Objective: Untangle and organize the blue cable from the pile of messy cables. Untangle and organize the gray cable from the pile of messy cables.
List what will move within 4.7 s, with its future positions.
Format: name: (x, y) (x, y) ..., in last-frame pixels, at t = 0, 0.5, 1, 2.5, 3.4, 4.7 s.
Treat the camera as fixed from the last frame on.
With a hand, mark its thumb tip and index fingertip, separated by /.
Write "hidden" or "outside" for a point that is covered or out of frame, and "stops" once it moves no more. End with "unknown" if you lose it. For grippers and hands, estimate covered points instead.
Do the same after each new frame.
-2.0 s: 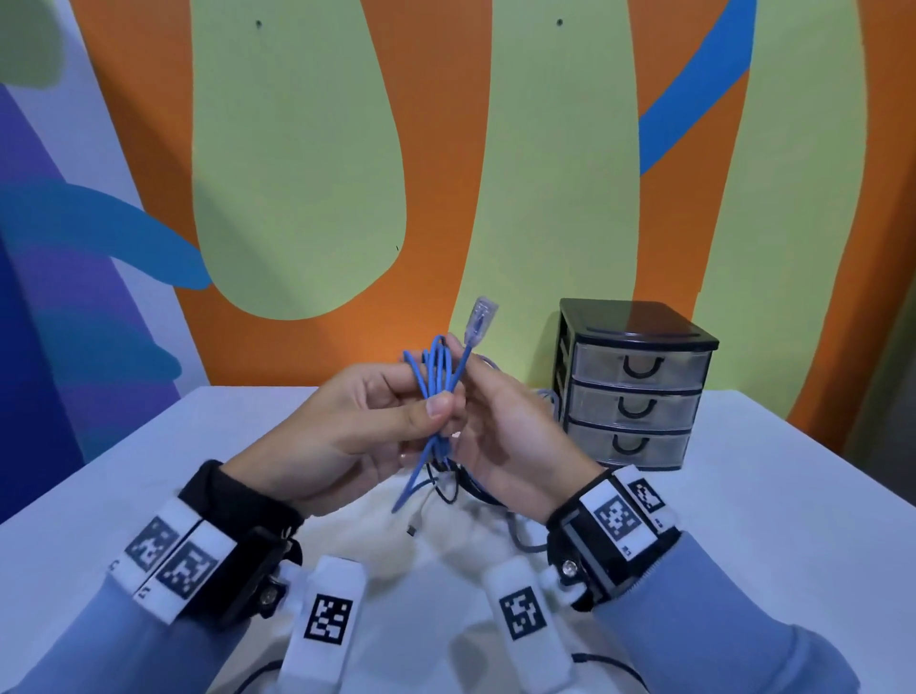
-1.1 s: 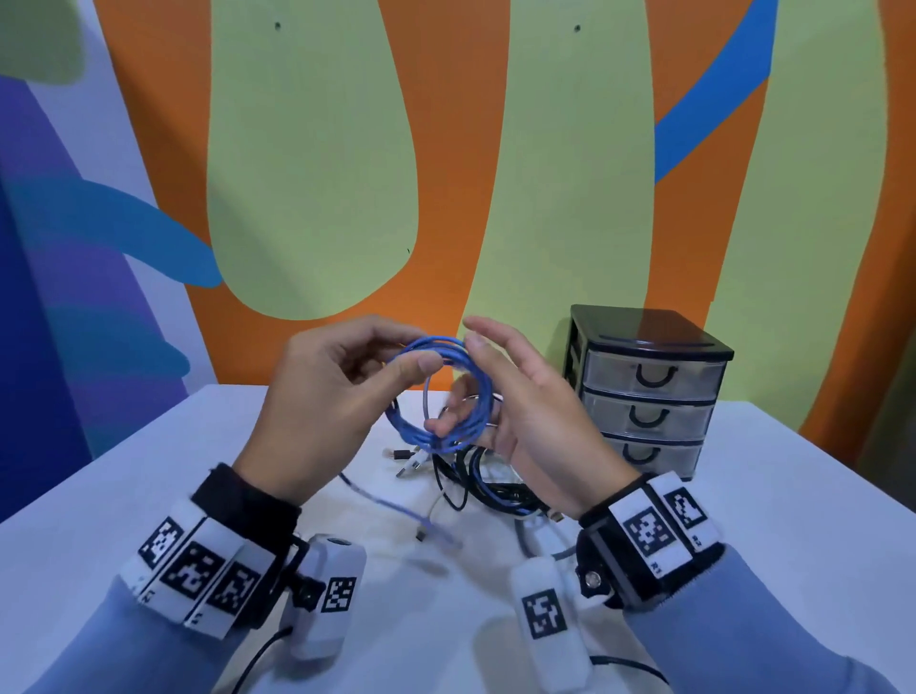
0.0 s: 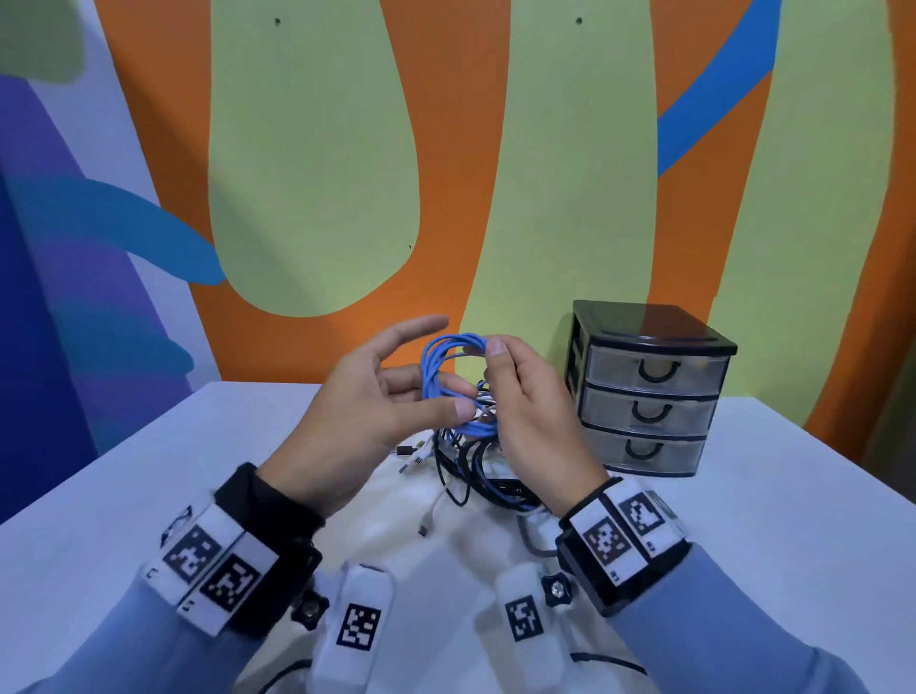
blue cable: (458, 384) (458, 386) (448, 389) (438, 360) (376, 350) hidden
gray cable: (527, 541) (527, 541) (527, 541) (527, 541) (527, 541) (411, 281)
pile of tangled cables: (479, 465) (479, 465) (479, 465) (479, 465) (479, 465) (487, 447)
left hand: (467, 408)/(448, 325) (438, 404)/(457, 401) (443, 407)/(458, 410) (410, 359)/(403, 327) (345, 338)/(347, 337) (344, 223)/(363, 255)
right hand: (499, 339)/(470, 359) (475, 350)/(480, 398) (463, 355)/(475, 403) (449, 373)/(424, 385) (460, 371)/(467, 369) (531, 417)/(488, 386)

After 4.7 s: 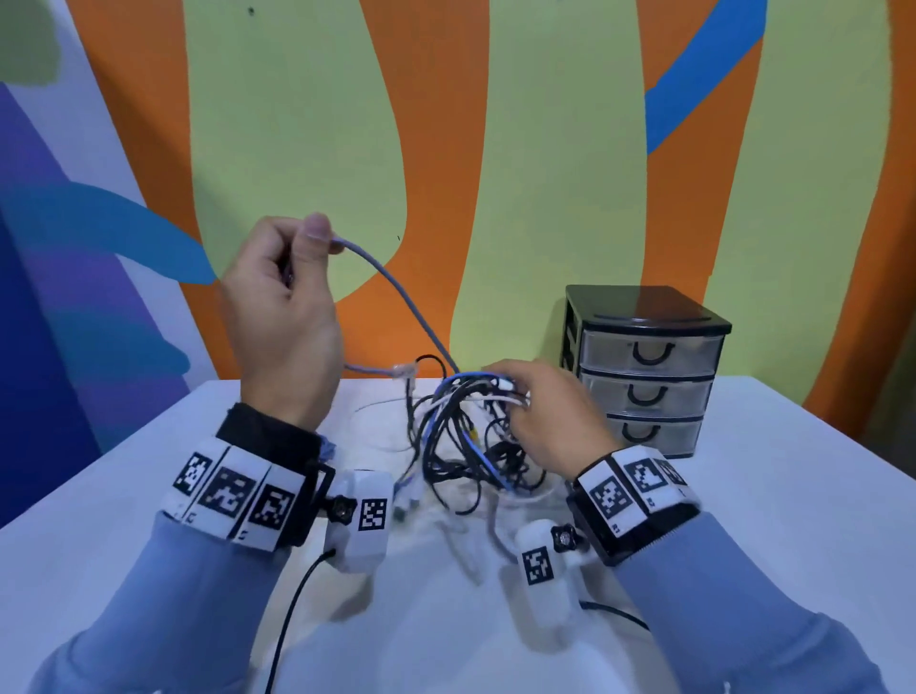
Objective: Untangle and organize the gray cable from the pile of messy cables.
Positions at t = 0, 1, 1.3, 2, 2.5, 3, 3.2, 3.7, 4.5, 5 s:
gray cable: (379, 272) (423, 356) (432, 384) (506, 325) (431, 317) (396, 314) (456, 305) (329, 306) (366, 377) (388, 384)
pile of tangled cables: (469, 436) (473, 462) (484, 468) (479, 461) (444, 465) (466, 435) (460, 452) (468, 452) (462, 480) (465, 487)
left hand: (316, 215)/(339, 247) (397, 341)/(411, 353) (447, 384)/(439, 392) (456, 381)/(443, 393) (385, 285)/(409, 283) (366, 255)/(388, 258) (421, 308)/(433, 295) (248, 228)/(267, 217) (456, 401)/(469, 409) (463, 406)/(428, 427)
right hand: (521, 405)/(478, 375) (498, 444)/(461, 383) (500, 401)/(541, 435) (524, 330)/(511, 347) (442, 410)/(449, 420) (480, 377)/(497, 347) (457, 410)/(445, 354) (484, 386)/(467, 399) (440, 435)/(441, 420) (440, 401)/(423, 407)

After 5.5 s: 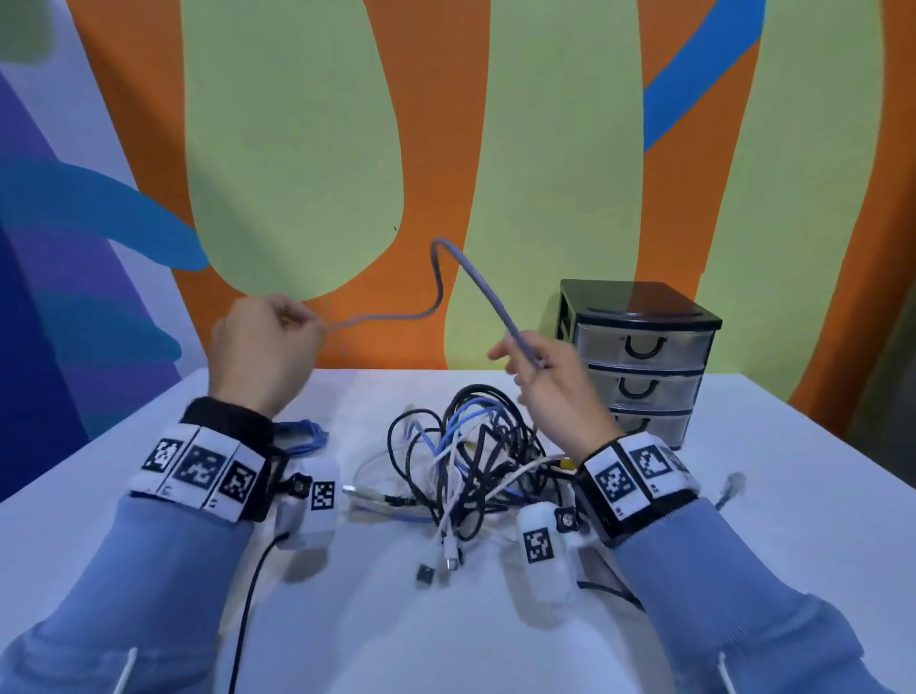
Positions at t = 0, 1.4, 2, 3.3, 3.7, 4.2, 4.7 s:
gray cable: (437, 272) (394, 170) (446, 269) (385, 352) (357, 330) (396, 302) (425, 461)
pile of tangled cables: (469, 458) (469, 458) (469, 458) (443, 412) (453, 409) (467, 427) (467, 427)
left hand: (311, 324)/(322, 330) (257, 184)/(273, 208) (401, 303)/(425, 246) (335, 289)/(365, 317) (317, 245)/(358, 264) (351, 272)/(373, 308) (446, 373)/(439, 405)
right hand: (508, 329)/(487, 363) (448, 381)/(445, 384) (520, 310)/(493, 336) (466, 415)/(446, 413) (436, 441)/(468, 440) (476, 380)/(468, 369) (497, 372)/(490, 366)

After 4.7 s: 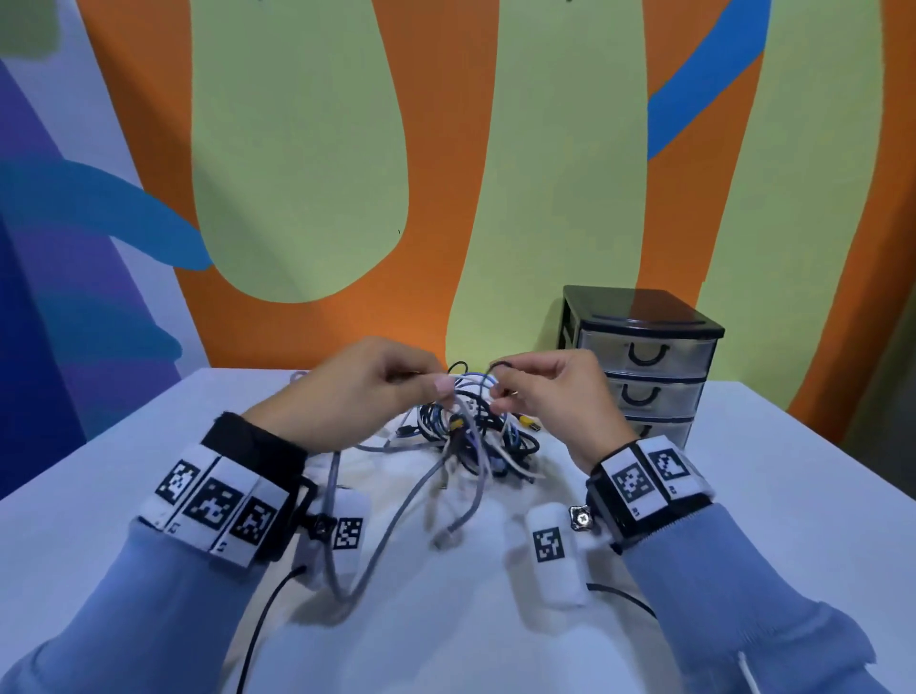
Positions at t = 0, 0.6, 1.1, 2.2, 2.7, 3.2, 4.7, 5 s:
gray cable: (429, 465) (431, 326) (431, 245) (482, 343) (412, 234) (390, 221) (434, 353) (411, 329)
left hand: (453, 377)/(445, 409) (437, 335)/(426, 313) (325, 248)/(353, 265) (472, 392)/(474, 409) (288, 224)/(302, 216) (227, 209)/(252, 215) (410, 373)/(415, 351) (381, 350)/(388, 319)
right hand: (501, 377)/(495, 371) (462, 349)/(489, 406) (544, 292)/(519, 287) (469, 289)/(446, 279) (519, 285)/(450, 308) (515, 251)/(506, 281) (452, 286)/(444, 261) (446, 300)/(432, 307)

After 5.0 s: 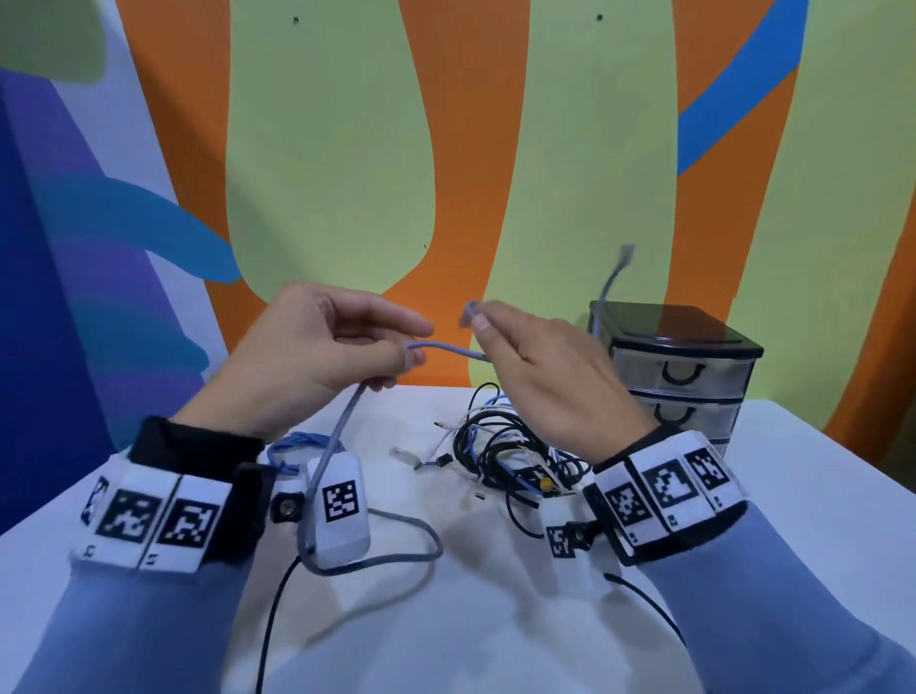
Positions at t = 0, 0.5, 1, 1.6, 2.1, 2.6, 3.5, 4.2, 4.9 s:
gray cable: (447, 348) (477, 325) (513, 341) (472, 350) (488, 357) (485, 357) (482, 350) (494, 342) (466, 349)
left hand: (417, 368)/(425, 338) (454, 348)/(449, 346) (473, 411)/(479, 382) (431, 299)/(431, 281) (482, 360)/(490, 343) (490, 346)/(489, 297) (422, 332)/(452, 316) (428, 321)/(426, 332) (464, 341)/(453, 279)
right hand: (482, 318)/(465, 325) (517, 280)/(456, 282) (492, 328)/(494, 330) (491, 307)/(512, 351) (523, 296)/(539, 342) (513, 302)/(482, 323) (517, 300)/(495, 316) (534, 301)/(510, 308) (514, 305)/(474, 341)

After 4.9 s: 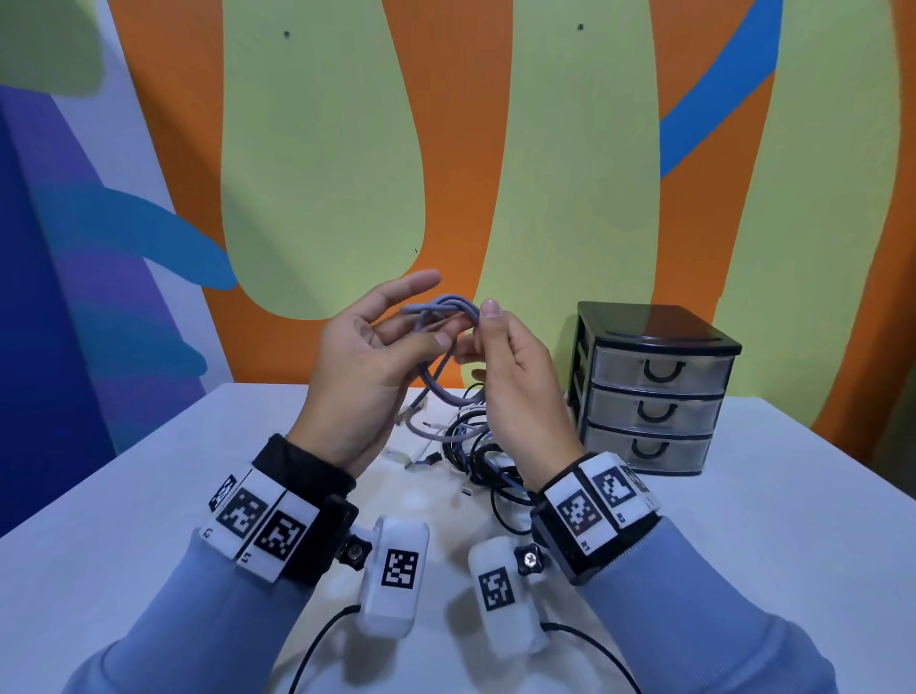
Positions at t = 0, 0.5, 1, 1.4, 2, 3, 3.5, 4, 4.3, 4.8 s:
gray cable: (448, 349) (452, 360) (469, 358) (446, 356) (416, 396) (509, 345) (499, 344) (470, 340) (456, 337) (425, 336)
left hand: (445, 342)/(434, 283) (434, 356)/(465, 310) (443, 328)/(454, 325) (373, 316)/(390, 315) (371, 345)/(401, 343) (489, 360)/(479, 360) (495, 380)/(517, 353) (476, 371)/(447, 328) (457, 336)/(437, 300) (404, 330)/(394, 315)
right hand: (493, 307)/(456, 342) (484, 310)/(466, 351) (488, 327)/(486, 364) (486, 321)/(481, 356) (428, 338)/(424, 391) (546, 314)/(496, 318) (496, 319)/(477, 315) (512, 309)/(451, 324) (478, 319)/(456, 324) (474, 320)/(463, 320)

